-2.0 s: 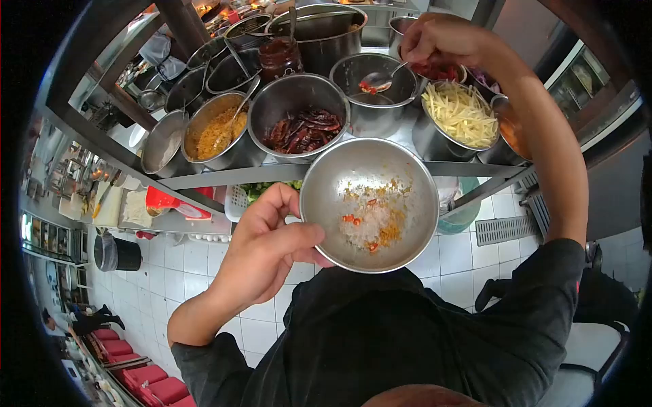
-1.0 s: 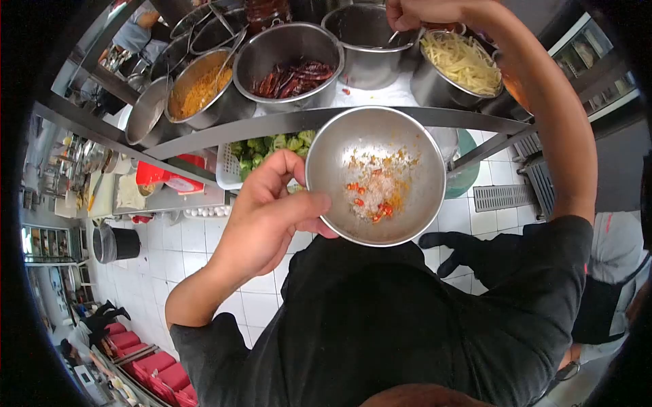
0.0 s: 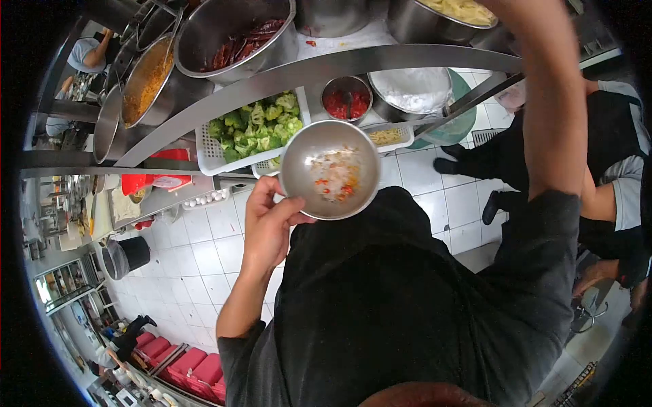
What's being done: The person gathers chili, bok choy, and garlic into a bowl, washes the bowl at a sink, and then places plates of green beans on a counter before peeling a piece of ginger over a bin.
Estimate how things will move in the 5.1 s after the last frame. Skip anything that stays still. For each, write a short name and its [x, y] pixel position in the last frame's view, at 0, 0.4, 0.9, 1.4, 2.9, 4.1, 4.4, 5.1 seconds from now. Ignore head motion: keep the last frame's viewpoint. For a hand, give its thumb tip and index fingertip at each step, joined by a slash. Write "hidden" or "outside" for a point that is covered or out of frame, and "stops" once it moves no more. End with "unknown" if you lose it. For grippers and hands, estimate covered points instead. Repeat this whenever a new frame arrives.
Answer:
steel mixing bowl with seasonings: [297, 161] [280, 180] [298, 182] [320, 175] [499, 327] outside outside outside
handful of chopped red chili: hidden hidden hidden [348, 114] hidden outside outside outside

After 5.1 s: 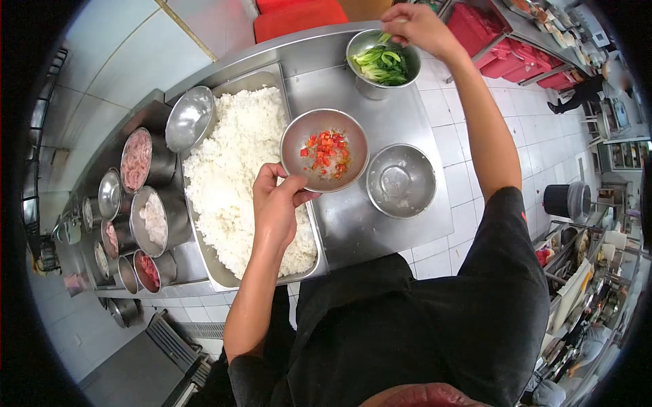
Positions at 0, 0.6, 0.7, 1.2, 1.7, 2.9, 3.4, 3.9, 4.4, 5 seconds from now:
steel mixing bowl with seasonings: [292, 176] [301, 159] [302, 159] [313, 159] [339, 134] [314, 153] [209, 245] [161, 316] [160, 330] [159, 339]
handful of chopped red chili: [294, 171] [303, 156] [303, 156] [315, 157] [336, 136] [309, 156] [201, 237] [157, 309] [156, 324] [155, 334]
piece of bok choy: hidden [392, 58] [392, 57] [399, 37] [365, 56] [313, 154] [211, 245] [164, 313] [160, 327] [159, 336]
right hand: [383, 27]/[381, 23] [391, 52]/[391, 48] [393, 48]/[392, 44] [407, 21]/[402, 18] [379, 37]/[364, 27] [333, 80]/[329, 71] [206, 149]/[207, 143] [133, 205]/[135, 200] [117, 213]/[121, 210] [114, 197]/[117, 195]

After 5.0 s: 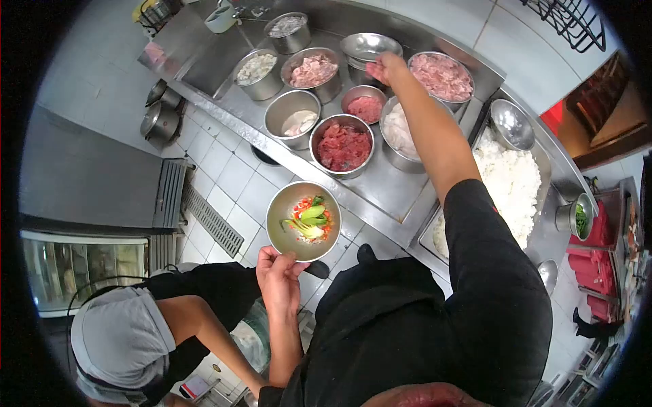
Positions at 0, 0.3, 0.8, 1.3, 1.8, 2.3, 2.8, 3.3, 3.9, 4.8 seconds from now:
steel mixing bowl with seasonings: [304, 221] [305, 212] [298, 196] [334, 185] [429, 201] [487, 237] [524, 238] [547, 248] [564, 241] [565, 241]
handful of chopped red chili: [305, 209] [308, 198] [308, 184] [345, 176] [437, 190] [494, 224] [530, 227] [551, 240] [566, 236] [560, 253]
piece of bok choy: [310, 218] [312, 210] [311, 192] [346, 187] [438, 204] [491, 236] [526, 238] [548, 249] [563, 244] [562, 244]
shallow steel bowl lid: [371, 47] [389, 40] [379, 50] stops
steel bowl of bok choy: [583, 217] [583, 217] [583, 217] [583, 217] [583, 217] [589, 221] [569, 240] stops
handful of chopped garlic: hidden hidden hidden hidden hidden hidden [579, 224] [564, 206] [571, 215] [570, 239]
left hand: [288, 252]/[280, 251] [288, 244]/[281, 242] [283, 228]/[278, 222] [312, 219]/[308, 211] [406, 235]/[399, 226] [474, 271]/[467, 263] [514, 267]/[512, 260] [538, 267]/[537, 263] [554, 247]/[553, 243] [554, 245]/[552, 240]
right hand: [378, 57]/[375, 59] [400, 49]/[397, 51] [466, 92]/[466, 95] [571, 260]/[572, 261] [575, 266]/[574, 270] [583, 234]/[583, 235] [570, 235]/[567, 236] [563, 206]/[564, 207] [573, 208]/[571, 206] [576, 231]/[575, 228]

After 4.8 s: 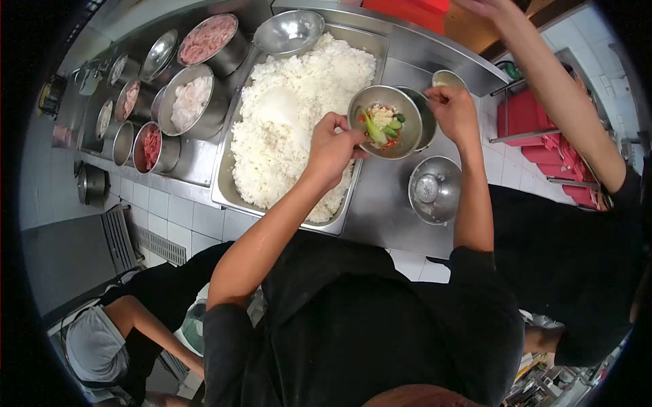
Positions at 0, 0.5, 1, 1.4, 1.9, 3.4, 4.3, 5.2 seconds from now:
steel mixing bowl with seasonings: [384, 122] [298, 166] [273, 192] [275, 199] [394, 262] [497, 314] [485, 324] [482, 322]
handful of chopped red chili: [385, 142] [312, 182] [292, 205] [293, 215] hidden hidden hidden hidden
piece of bok choy: [380, 129] [299, 173] [277, 196] [278, 205] [389, 264] [496, 314] [485, 323] [482, 322]
steel bowl of bok choy: [422, 118] [406, 120] [462, 82] [457, 91] stops
handful of chopped garlic: [382, 116] [291, 159] [267, 184] [266, 193] [398, 258] [500, 315] [488, 324] [484, 322]
left hand: [361, 136]/[352, 130] [274, 194]/[264, 191] [251, 223]/[241, 219] [253, 227]/[244, 223] [364, 270]/[358, 261] [499, 307]/[502, 304] [487, 319]/[489, 317] [484, 317]/[487, 315]
right hand: [432, 103]/[430, 99] [436, 123]/[439, 122] [485, 107]/[480, 106] [483, 110]/[482, 115] [562, 332]/[566, 324] [471, 342]/[470, 342] [460, 355]/[457, 359] [454, 350]/[453, 354]

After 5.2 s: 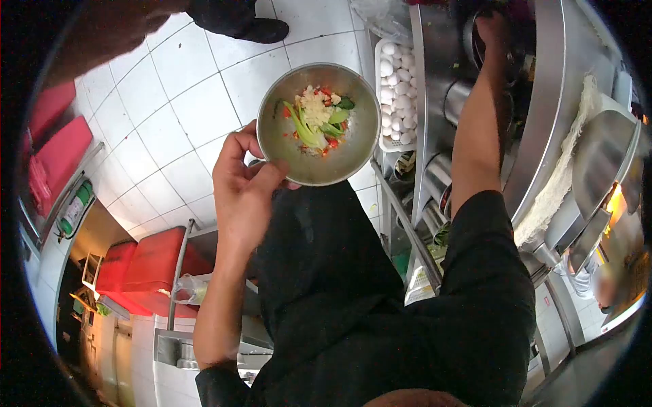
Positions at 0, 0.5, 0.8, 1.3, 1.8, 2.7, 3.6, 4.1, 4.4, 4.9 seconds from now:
steel mixing bowl with seasonings: [318, 124] [322, 113] [308, 109] [196, 285] [108, 322] hidden hidden hidden hidden hidden
piece of bok choy: [316, 129] [317, 120] [302, 117] hidden hidden hidden hidden hidden hidden hidden
handful of chopped garlic: [315, 106] [319, 97] [302, 96] hidden hidden hidden hidden hidden hidden hidden
handful of chopped green vegetables: hidden hidden [500, 51] [195, 285] [110, 323] hidden hidden hidden hidden hidden
left hand: [280, 163]/[264, 153] [283, 148]/[272, 138] [275, 141]/[262, 134] [192, 285]/[180, 284] [120, 327]/[115, 323] unknown
right hand: [481, 19]/[494, 15] [495, 23]/[501, 20] [498, 46]/[500, 41] [212, 310]/[191, 304] [100, 363]/[96, 360] unknown

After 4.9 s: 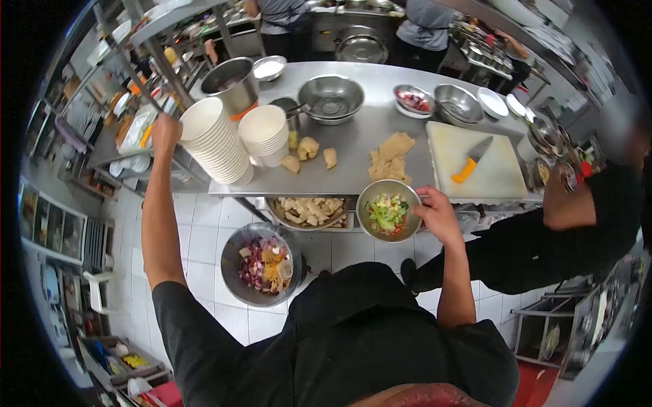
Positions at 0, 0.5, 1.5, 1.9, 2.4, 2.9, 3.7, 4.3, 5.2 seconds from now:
steel mixing bowl with seasonings: [389, 211] [341, 136] [344, 161] [504, 95] [491, 116] hidden hidden hidden hidden
handful of chopped green vegetables: [387, 214] [337, 141] [343, 162] [504, 97] [491, 119] hidden hidden hidden hidden
white paper bowl: [201, 120] [163, 96] [198, 125] [198, 125] [198, 125] [198, 125] [198, 125] hidden hidden
left hand: [177, 121]/[171, 124] [131, 109]/[131, 108] [301, 176]/[300, 173] [280, 215]/[279, 213] [297, 251]/[292, 252] [304, 295]/[299, 298] outside [443, 395]/[447, 392] [508, 368]/[507, 363]
right hand: [415, 209]/[414, 195] [367, 130]/[364, 118] [370, 144]/[368, 135] [509, 107]/[512, 112] [499, 122]/[498, 125] [503, 112]/[506, 113] [248, 295]/[259, 290] outside/[284, 406] outside

